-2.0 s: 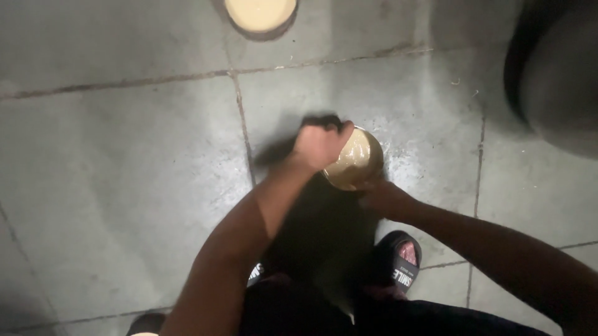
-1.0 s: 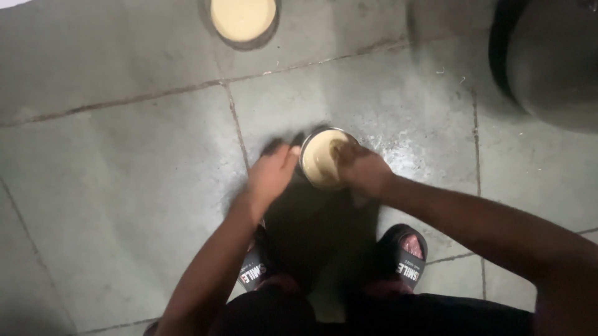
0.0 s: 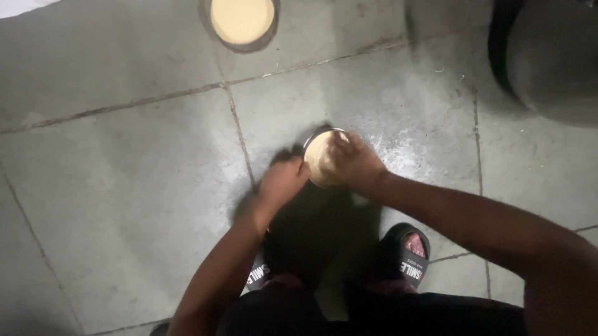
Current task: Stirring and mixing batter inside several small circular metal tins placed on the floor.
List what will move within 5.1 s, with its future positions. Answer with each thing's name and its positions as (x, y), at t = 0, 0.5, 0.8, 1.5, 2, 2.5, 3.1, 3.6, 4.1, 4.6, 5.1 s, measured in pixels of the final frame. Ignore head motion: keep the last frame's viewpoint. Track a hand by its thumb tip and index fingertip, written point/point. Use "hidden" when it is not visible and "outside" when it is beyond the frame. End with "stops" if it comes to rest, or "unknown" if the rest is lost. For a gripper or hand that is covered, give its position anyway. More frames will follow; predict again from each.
round metal tin of batter: (331, 158) (339, 165) (336, 163) (337, 160) (341, 162) (342, 162) (337, 165) (337, 165) (337, 165) (337, 165) (332, 170)
left hand: (306, 165)/(301, 172) (320, 180)/(315, 191) (318, 175)/(309, 183) (317, 173)/(311, 179) (331, 194)/(327, 203) (330, 196)/(329, 199) (277, 171)/(280, 172) (273, 167)/(277, 168) (273, 168)/(277, 170) (274, 170)/(279, 173) (291, 172)/(291, 166)
right hand: (356, 174)/(323, 161) (365, 191)/(330, 170) (361, 194)/(329, 165) (361, 180)/(325, 166) (359, 187)/(332, 158) (360, 188)/(338, 163) (347, 152)/(344, 158) (353, 196)/(361, 172) (348, 192)/(341, 166) (369, 177)/(344, 169) (368, 190)/(340, 181)

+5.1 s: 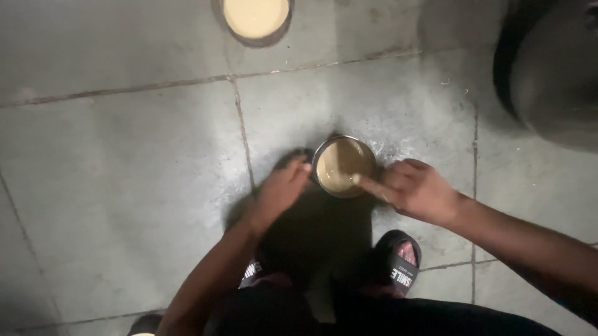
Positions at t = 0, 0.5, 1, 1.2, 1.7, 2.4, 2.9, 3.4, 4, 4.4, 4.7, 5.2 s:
round metal tin of batter: (343, 167) (268, 165) (142, 308) (159, 301) stops
round dark metal tin of batter: (256, 16) (256, 16) (256, 16) (256, 16) (256, 16) (311, 138) (329, 171) (338, 182) (344, 184) (351, 183) (344, 184) (352, 183)
left hand: (304, 164)/(303, 159) (239, 187)/(228, 164) outside outside (198, 133)/(199, 127) (302, 163)/(282, 138) (307, 162)/(296, 163) (325, 220)/(330, 222) (322, 210)/(322, 212) (327, 179)/(316, 192) (322, 193)/(314, 201) (328, 179)/(317, 186)
right hand: (381, 187)/(357, 176) (364, 164)/(364, 169) (373, 170)/(371, 173) (373, 182)/(368, 182) (363, 196)/(368, 206) (362, 204)/(365, 203) (347, 197)/(320, 176) (351, 201)/(337, 187) (350, 196)/(333, 181) (348, 204)/(332, 192) (362, 205)/(336, 187) (363, 207)/(341, 187)

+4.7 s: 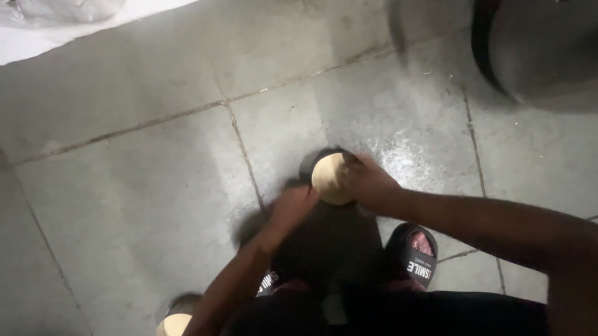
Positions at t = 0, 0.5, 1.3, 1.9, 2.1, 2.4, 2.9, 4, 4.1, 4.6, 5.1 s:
left hand: (316, 190)/(310, 198) (318, 174)/(310, 183) (316, 180)/(311, 186) (321, 212)/(325, 210) (315, 178)/(306, 185) (317, 204)/(312, 201) (319, 178)/(311, 185) (323, 198)/(322, 206) (325, 205)/(332, 208) (315, 177)/(306, 187) (319, 183)/(317, 193)
right hand: (355, 196)/(326, 181) (355, 197)/(331, 181) (350, 198)/(327, 182) (357, 197)/(340, 175) (346, 203)/(325, 188) (350, 192)/(328, 179) (345, 199)/(325, 186) (352, 192)/(332, 182) (353, 187)/(330, 176) (351, 184)/(332, 173) (362, 192)/(336, 176)

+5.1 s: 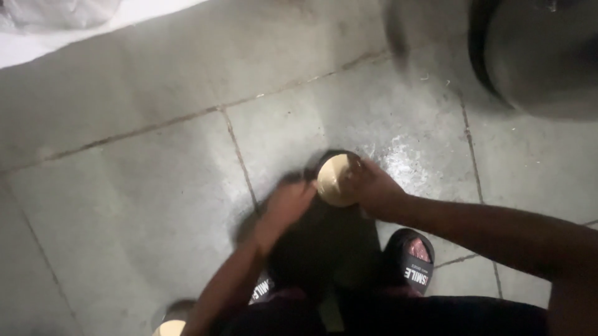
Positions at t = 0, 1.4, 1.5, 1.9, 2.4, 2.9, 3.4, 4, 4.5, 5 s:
left hand: (316, 189)/(314, 199) (279, 178)/(285, 178) (279, 178)/(285, 178) (279, 177)/(285, 179) (278, 176)/(284, 179) (278, 176)/(283, 176) (279, 175)/(285, 179) (277, 172)/(284, 172) (273, 175)/(278, 177) (272, 177)/(278, 179)
right hand: (358, 196)/(332, 181) (342, 185)/(316, 171) (335, 183)/(317, 166) (331, 186)/(310, 178) (337, 188)/(322, 180) (329, 184)/(322, 178) (335, 187)/(319, 167) (336, 157)/(331, 174) outside outside

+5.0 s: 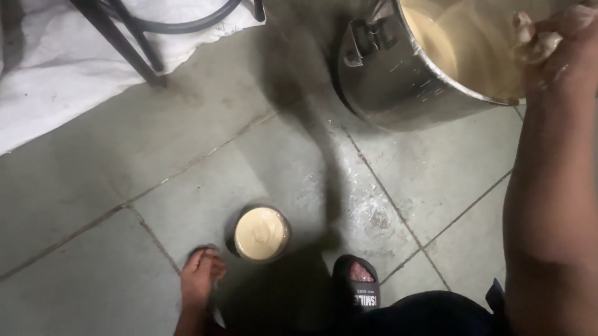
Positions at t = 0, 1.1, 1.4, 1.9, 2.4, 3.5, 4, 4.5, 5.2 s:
round dark metal tin of batter: (261, 233) (261, 233) (261, 233) (261, 233) (260, 235) (245, 225) (247, 228) (246, 227) (256, 233)
left hand: (209, 253)/(216, 253) (208, 268)/(215, 269) (210, 268)/(217, 269) (210, 253)/(218, 254) (238, 233)/(231, 241) (210, 241)/(221, 254) (237, 248)/(240, 258) (221, 234)/(217, 243) (242, 250)/(240, 264)
right hand: (585, 31)/(559, 50) (511, 75)/(515, 45) (479, 113)/(494, 81) (492, 125)/(484, 103) (424, 187)/(409, 167) (273, 221)/(241, 227) (274, 230)/(254, 233) (272, 242)/(263, 236) (278, 231)/(259, 221)

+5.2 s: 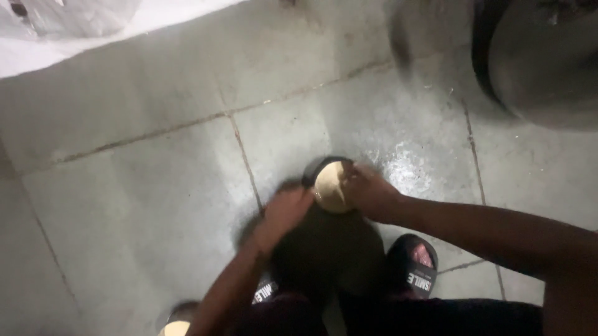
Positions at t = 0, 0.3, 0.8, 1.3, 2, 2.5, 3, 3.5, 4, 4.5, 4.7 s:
round dark metal tin of batter: (336, 185) (334, 186) (331, 184) (325, 178) (333, 182) stops
left hand: (317, 195)/(309, 206) (317, 202)/(313, 209) (305, 206)/(309, 201) (315, 205)/(322, 217) (315, 203)/(318, 213) (295, 193)/(300, 197) stops
right hand: (356, 189)/(340, 175) (355, 195)/(329, 181) (354, 191)/(338, 181) (338, 197)/(325, 190) (354, 191)/(341, 184) (337, 199)/(311, 190) (354, 189)/(343, 180) (363, 194)/(343, 192) (327, 198)/(320, 192) (343, 171)/(341, 173) (345, 176)/(347, 180)

